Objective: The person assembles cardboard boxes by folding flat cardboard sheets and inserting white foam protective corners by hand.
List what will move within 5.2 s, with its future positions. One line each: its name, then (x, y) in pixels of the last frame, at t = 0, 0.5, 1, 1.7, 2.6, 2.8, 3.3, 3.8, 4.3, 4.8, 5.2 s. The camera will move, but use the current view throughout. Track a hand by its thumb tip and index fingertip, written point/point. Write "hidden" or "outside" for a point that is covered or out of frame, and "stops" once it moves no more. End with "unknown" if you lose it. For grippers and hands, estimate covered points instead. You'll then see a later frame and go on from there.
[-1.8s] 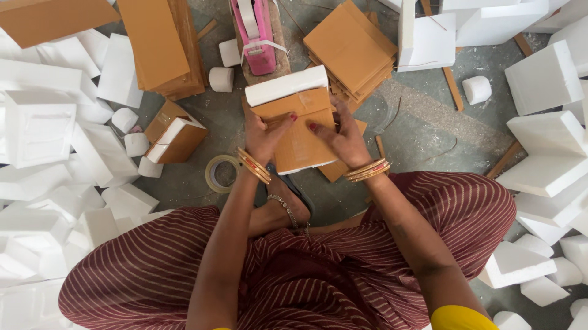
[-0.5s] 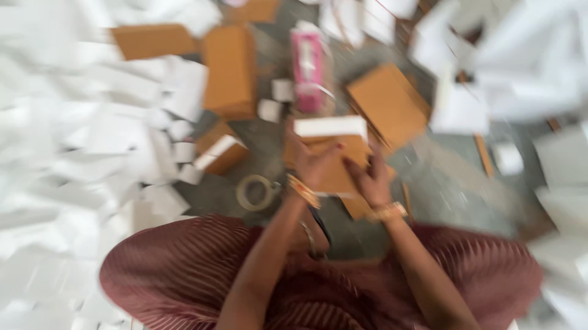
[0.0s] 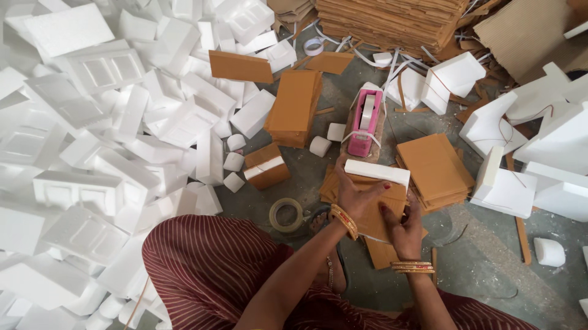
cardboard-lined foam corner: (375, 197) (372, 200) (370, 201) (395, 216) hidden hidden hidden hidden hidden hidden hidden
white L-shaped foam corner: hidden hidden hidden outside outside outside outside outside outside outside (459, 204)
left hand: (387, 185)/(347, 154) (379, 193)/(346, 159) (378, 192)/(357, 172) (365, 225)/(363, 212) (371, 238)/(367, 228) (372, 238)/(369, 229) (372, 238)/(369, 228) (368, 239)/(364, 230) (367, 241)/(364, 231) (361, 233)/(360, 227) (368, 236)/(366, 231)
right hand: (384, 207)/(400, 189) (387, 209)/(405, 187) (384, 210)/(403, 189) (421, 241)/(435, 222) outside outside outside outside outside outside (499, 236)/(512, 230)

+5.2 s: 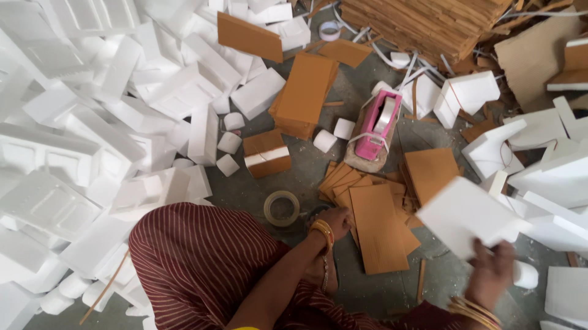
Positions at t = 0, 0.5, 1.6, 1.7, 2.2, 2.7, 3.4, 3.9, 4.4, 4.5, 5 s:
white L-shaped foam corner: (470, 218) (442, 198) (414, 219) (415, 219) (405, 226) (412, 225) (396, 216) (392, 197) (387, 197) (383, 198) (384, 190)
brown rectangular cardboard sheet: (379, 228) (379, 228) (370, 215) (370, 213) (364, 199) (358, 199) (375, 197) (359, 193) (358, 172) hidden hidden
brown cardboard sheet: (432, 172) (432, 172) (432, 172) (432, 172) (432, 172) (432, 172) (432, 172) (432, 172) (432, 172) (432, 172) (424, 161)
left hand: (348, 224)/(347, 219) (346, 212)/(342, 203) (358, 200)/(353, 183) (360, 200)/(353, 190) (358, 190)/(351, 182) (390, 225)/(379, 210) (358, 218)/(355, 200) (351, 214)/(343, 202) (360, 187)/(361, 169) (366, 189)/(367, 172) (365, 187)/(366, 173)
right hand: (478, 243)/(490, 238) (429, 231)/(445, 228) (373, 254)/(400, 237) (375, 256)/(400, 234) (382, 258)/(389, 234) (375, 246)/(383, 228) (394, 236)/(415, 218) (389, 230)/(409, 209) (378, 224)/(392, 218) (380, 224)/(398, 216) (409, 186)/(452, 161)

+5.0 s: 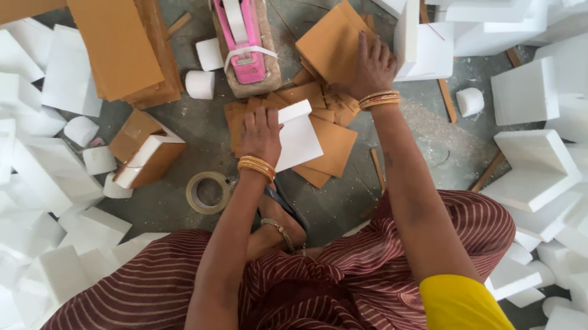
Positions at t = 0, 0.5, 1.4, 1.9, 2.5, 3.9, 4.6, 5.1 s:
white L-shaped foam corner: (296, 135) (285, 154) (288, 114) (298, 120) (303, 118) (291, 115) (289, 104) (289, 101)
brown cardboard sheet: (336, 44) (306, 116) (299, 139) (296, 154) (301, 153) (301, 148) (283, 142) (285, 140)
left hand: (281, 125)/(273, 109) (284, 116)/(277, 103) (275, 152)/(281, 112) (285, 139)/(279, 119) (291, 132)/(285, 114) (279, 139)/(268, 121) (265, 114)/(266, 96) (269, 106)/(266, 90)
right hand: (332, 88)/(365, 31) (307, 168)/(339, 111) (306, 143)/(319, 127) (299, 135)/(317, 98) (303, 129)/(310, 109) (299, 133)/(307, 116) (283, 122)/(289, 108) (283, 121)/(293, 102)

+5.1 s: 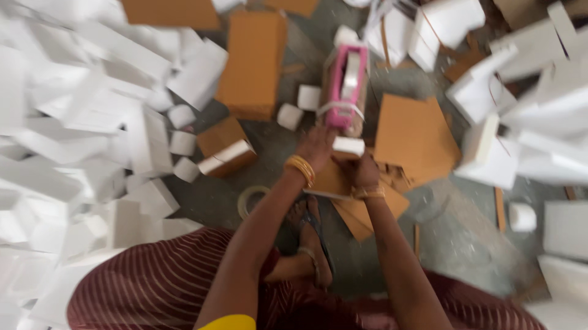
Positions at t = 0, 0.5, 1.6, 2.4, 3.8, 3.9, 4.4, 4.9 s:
white L-shaped foam corner: (347, 146) (344, 147) (346, 144) (343, 145) (347, 163) (349, 164) (355, 170) (355, 158)
brown cardboard sheet: (332, 177) (333, 175) (333, 178) (336, 177) (336, 184) (338, 186) (343, 190) (339, 184)
left hand: (329, 144)/(332, 131) (332, 155)/(331, 139) (326, 145)/(330, 134) (336, 159)/(327, 133) (333, 159)/(334, 148) (334, 160)/(335, 153) (337, 163)/(337, 160) (339, 151)/(339, 146)
right hand: (336, 160)/(349, 148) (372, 124)/(369, 120) (339, 161)/(339, 163) (340, 157)/(351, 141) (344, 146)/(346, 122) (344, 149)/(348, 124) (348, 150)/(354, 137) (347, 169)/(363, 139)

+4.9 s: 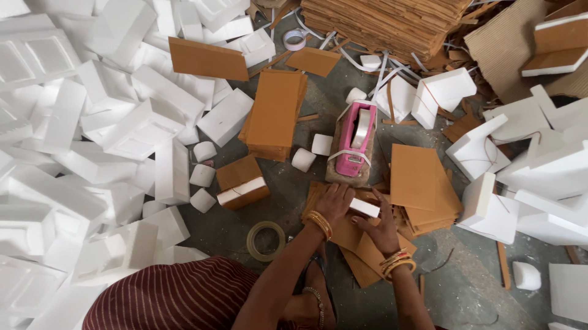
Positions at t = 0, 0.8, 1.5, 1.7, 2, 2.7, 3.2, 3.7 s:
white L-shaped foam corner: (364, 208) (353, 206) (344, 180) (336, 182) (346, 205) (356, 196) stops
brown cardboard sheet: (348, 232) (346, 230) (338, 195) (330, 198) (343, 227) (349, 221) (342, 220) (344, 222)
left hand: (349, 200)/(349, 195) (343, 209)/(342, 197) (332, 200)/(325, 190) (334, 211)/(321, 201) (331, 225)/(305, 199) (340, 199)/(342, 184) stops
right hand: (357, 218)/(373, 190) (352, 224)/(375, 209) (360, 227)/(376, 209) (355, 216)/(370, 194) (365, 219)/(362, 198) (374, 160)/(374, 162) (350, 217)/(352, 217) (350, 204)/(356, 213)

